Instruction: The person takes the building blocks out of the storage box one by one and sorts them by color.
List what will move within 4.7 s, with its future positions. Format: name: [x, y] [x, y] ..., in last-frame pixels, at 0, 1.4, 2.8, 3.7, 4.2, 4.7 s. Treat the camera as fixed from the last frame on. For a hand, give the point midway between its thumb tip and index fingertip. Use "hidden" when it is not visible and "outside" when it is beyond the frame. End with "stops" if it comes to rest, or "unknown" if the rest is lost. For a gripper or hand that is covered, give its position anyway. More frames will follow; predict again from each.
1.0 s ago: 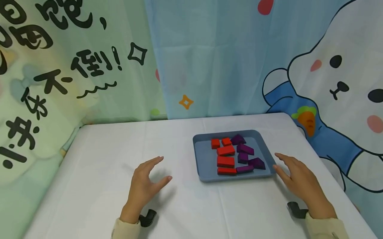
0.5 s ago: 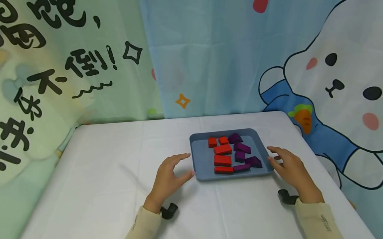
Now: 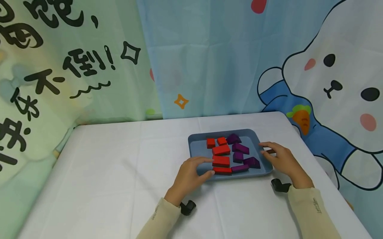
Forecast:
thin red grooved block: [222, 171] [195, 151] [173, 145] stops
red rectangular block: [221, 161] [221, 161] [221, 161] [221, 161] [222, 162] [201, 151]
left hand: [224, 163] [205, 148] [195, 144] [230, 157] [230, 160] [211, 149]

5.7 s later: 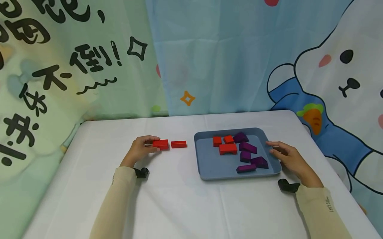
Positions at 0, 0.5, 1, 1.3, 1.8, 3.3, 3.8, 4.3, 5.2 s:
red arch block: [228, 149] [228, 149] [228, 149] [228, 149] [228, 149] [185, 141] [148, 139] [143, 145] [143, 146]
left hand: [174, 142] [173, 141] [192, 139] [215, 141] [236, 143] [195, 139] [161, 137] [155, 143] [191, 128]

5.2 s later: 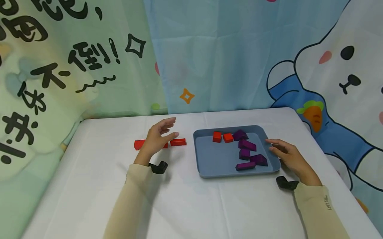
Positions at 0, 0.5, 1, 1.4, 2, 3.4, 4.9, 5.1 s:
red cube block: [217, 137] [217, 137] [217, 137] [220, 138] [213, 135] [128, 146] stops
left hand: [190, 126] [223, 130] [228, 134] [231, 138] [224, 135] [144, 143] [225, 123] [233, 128]

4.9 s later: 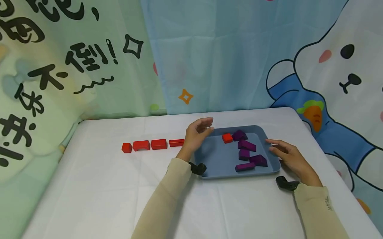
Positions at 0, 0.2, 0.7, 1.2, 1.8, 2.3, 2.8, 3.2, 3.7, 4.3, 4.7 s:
small red polygonal block: [227, 138] [227, 138] [227, 138] [229, 137] [200, 134] [142, 138] [112, 144] [117, 147] stops
left hand: [224, 123] [233, 128] [238, 137] [239, 136] [211, 132] [157, 135] [131, 141] [135, 145] [144, 133] [209, 139] [243, 149]

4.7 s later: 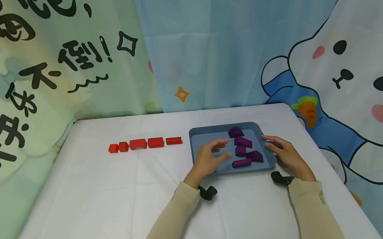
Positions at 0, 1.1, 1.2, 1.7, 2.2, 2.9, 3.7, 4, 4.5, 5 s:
long thin purple block: [242, 163] [235, 153] [230, 151] [190, 147] [173, 152] [175, 155] stops
left hand: [240, 145] [244, 152] [238, 150] [202, 145] [186, 150] [190, 143] [250, 146] [252, 145] [252, 149] [246, 148]

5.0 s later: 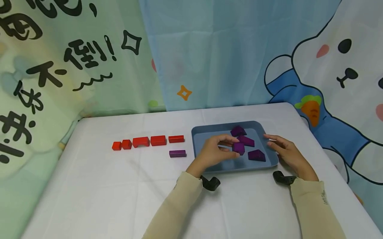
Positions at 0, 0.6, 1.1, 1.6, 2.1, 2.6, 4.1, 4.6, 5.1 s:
purple cube block: [238, 149] [192, 149] [160, 149] [160, 153] stops
purple trapezoid block: [257, 155] [257, 155] [257, 155] [257, 155] [257, 155] [257, 155] [254, 149] [203, 146] [158, 147]
left hand: [248, 147] [204, 147] [175, 146] [173, 150] [189, 143] [232, 146] [262, 148] [214, 145] [171, 145]

